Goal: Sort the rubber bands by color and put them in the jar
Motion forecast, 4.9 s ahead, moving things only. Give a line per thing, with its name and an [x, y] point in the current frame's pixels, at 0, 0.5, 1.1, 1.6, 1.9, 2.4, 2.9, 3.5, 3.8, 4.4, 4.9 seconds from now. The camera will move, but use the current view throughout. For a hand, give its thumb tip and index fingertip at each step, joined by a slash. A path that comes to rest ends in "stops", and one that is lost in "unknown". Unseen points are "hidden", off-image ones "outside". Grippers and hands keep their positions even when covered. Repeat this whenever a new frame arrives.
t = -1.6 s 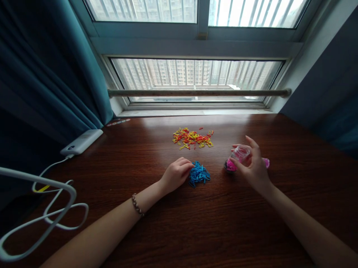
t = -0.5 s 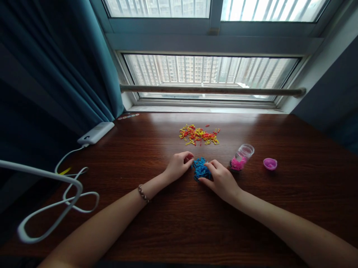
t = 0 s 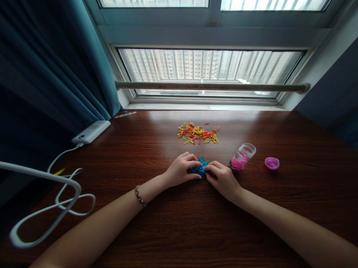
bunch of blue rubber bands: [200, 167] [202, 166] [201, 164] [200, 161] [202, 161] [202, 162] [224, 150] [247, 145] [245, 147] [243, 157] [243, 157]
left hand: [202, 178]/[203, 167] [201, 174]/[205, 169] [201, 170]/[202, 167] [203, 163]/[200, 163] [205, 165]/[202, 164] [205, 162]/[200, 164] [202, 161]/[202, 162] [197, 161]/[199, 164] [198, 161]/[199, 165] [198, 161]/[199, 164] [197, 179]/[197, 161]
right hand: [208, 173]/[202, 172] [207, 173]/[202, 171] [205, 170]/[203, 168] [203, 170]/[198, 160] [208, 167]/[200, 163] [206, 170]/[201, 165] [229, 153]/[224, 153] [255, 143]/[249, 146] [248, 145]/[249, 149] [249, 145]/[247, 147] [215, 183]/[215, 187]

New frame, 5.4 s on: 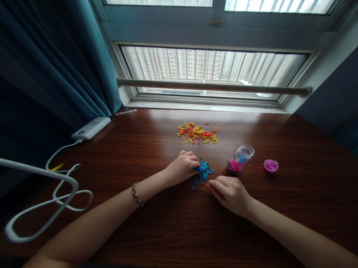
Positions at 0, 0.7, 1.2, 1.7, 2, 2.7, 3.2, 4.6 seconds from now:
clear plastic jar: [241, 159] [241, 159] [241, 159] [241, 159] [241, 159] [241, 159] [241, 159] [232, 150]
bunch of blue rubber bands: [199, 167] [199, 158] [196, 160] [196, 163] [196, 165] [198, 161] [204, 149] [236, 144]
left hand: [200, 173]/[201, 171] [198, 161]/[201, 160] [199, 166]/[203, 163] [197, 163]/[200, 163] [197, 162]/[195, 161] [200, 167]/[200, 162] [206, 152]/[203, 150] [239, 140]/[239, 142]
right hand: [212, 187]/[211, 190] [207, 175]/[202, 163] [202, 166]/[194, 163] [202, 170]/[193, 168] [205, 168]/[196, 165] [204, 166]/[200, 167] [241, 160]/[251, 142] [228, 150]/[232, 139]

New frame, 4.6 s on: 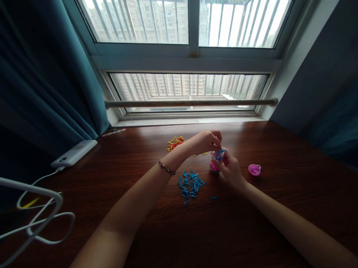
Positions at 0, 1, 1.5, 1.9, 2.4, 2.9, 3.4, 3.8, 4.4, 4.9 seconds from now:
bunch of blue rubber bands: hidden hidden hidden hidden [192, 184] [192, 187] [196, 178] [219, 148] [217, 151] [216, 157]
left hand: [221, 150]/[222, 152] [211, 153]/[211, 154] [183, 165]/[183, 167] [182, 167]/[182, 169] stops
right hand: [214, 161]/[217, 150] [213, 164]/[219, 147] [215, 188]/[214, 189] [216, 194]/[213, 197] [192, 187]/[193, 185] [196, 190]/[190, 191] [202, 178]/[198, 178] [220, 146]/[220, 147] [220, 147]/[216, 149] [223, 144]/[218, 147]

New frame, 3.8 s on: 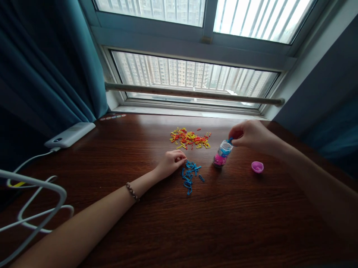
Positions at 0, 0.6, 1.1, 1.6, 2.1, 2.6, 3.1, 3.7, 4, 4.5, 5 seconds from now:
bunch of blue rubber bands: [230, 141] [227, 144] [225, 150] hidden hidden hidden hidden hidden hidden hidden hidden
bunch of blue rubber bands: hidden hidden hidden hidden hidden [189, 173] [191, 169] [189, 159] [192, 158] [191, 159] [192, 161]
small clump of blue rubber bands: hidden hidden [231, 174] [233, 174] [208, 181] [198, 176] [197, 179] hidden hidden hidden hidden
left hand: [187, 159]/[187, 161] [186, 159]/[187, 162] [186, 159]/[187, 162] [188, 165]/[193, 162] [188, 169]/[187, 171] [187, 177]/[188, 175] [187, 169]/[189, 169] [190, 160]/[189, 157] [191, 161]/[190, 159] [191, 161]/[189, 159] [193, 163]/[193, 161]
right hand: [231, 139]/[230, 141] [229, 141]/[224, 142] [234, 137]/[229, 140] [236, 175]/[233, 172] [213, 180]/[214, 182] [203, 178]/[203, 180] [201, 180]/[202, 182] [189, 168]/[191, 160] [196, 161]/[195, 161] [194, 164]/[194, 165] [196, 164]/[197, 163]

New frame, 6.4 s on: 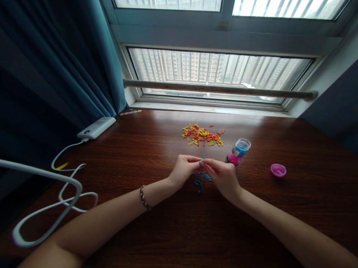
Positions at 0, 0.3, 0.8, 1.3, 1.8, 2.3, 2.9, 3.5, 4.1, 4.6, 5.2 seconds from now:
bunch of blue rubber bands: [202, 162] [206, 162] [204, 157] [206, 158] [204, 164] [207, 161] [207, 157] [243, 136] [245, 144] [243, 147] [243, 147]
left hand: [208, 163]/[208, 162] [209, 164]/[209, 163] [205, 160]/[204, 157] [206, 163]/[207, 160] [204, 167]/[205, 164] [207, 164]/[207, 160] [205, 160]/[204, 157] [240, 139]/[238, 134] [247, 142]/[250, 143] [246, 141]/[248, 143] [202, 166]/[204, 163]
right hand: [205, 166]/[200, 161] [208, 161]/[207, 162] [208, 160]/[207, 161] [206, 163]/[204, 156] [205, 167]/[203, 164] [209, 163]/[208, 161] [211, 160]/[209, 154] [248, 153]/[242, 143] stops

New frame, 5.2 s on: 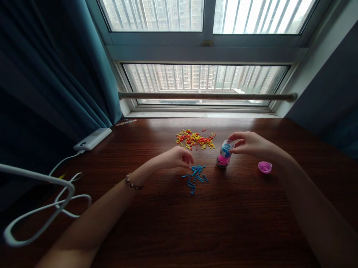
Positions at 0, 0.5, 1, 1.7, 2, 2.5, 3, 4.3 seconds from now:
bunch of blue rubber bands: hidden hidden hidden [196, 171] [194, 173] [194, 173] [197, 170] [228, 144]
left hand: [192, 168]/[194, 165] [184, 177]/[185, 177] [188, 176]/[188, 176] [190, 180]/[190, 177] [188, 176]/[190, 176] [188, 170]/[189, 170] [188, 172]/[189, 170] [193, 162]/[193, 163]
right hand: [230, 152]/[227, 145] [210, 168]/[213, 169] [205, 181]/[203, 184] [195, 191]/[192, 189] [199, 179]/[197, 181] [200, 177]/[195, 175] [201, 173]/[198, 175] [228, 143]/[228, 144]

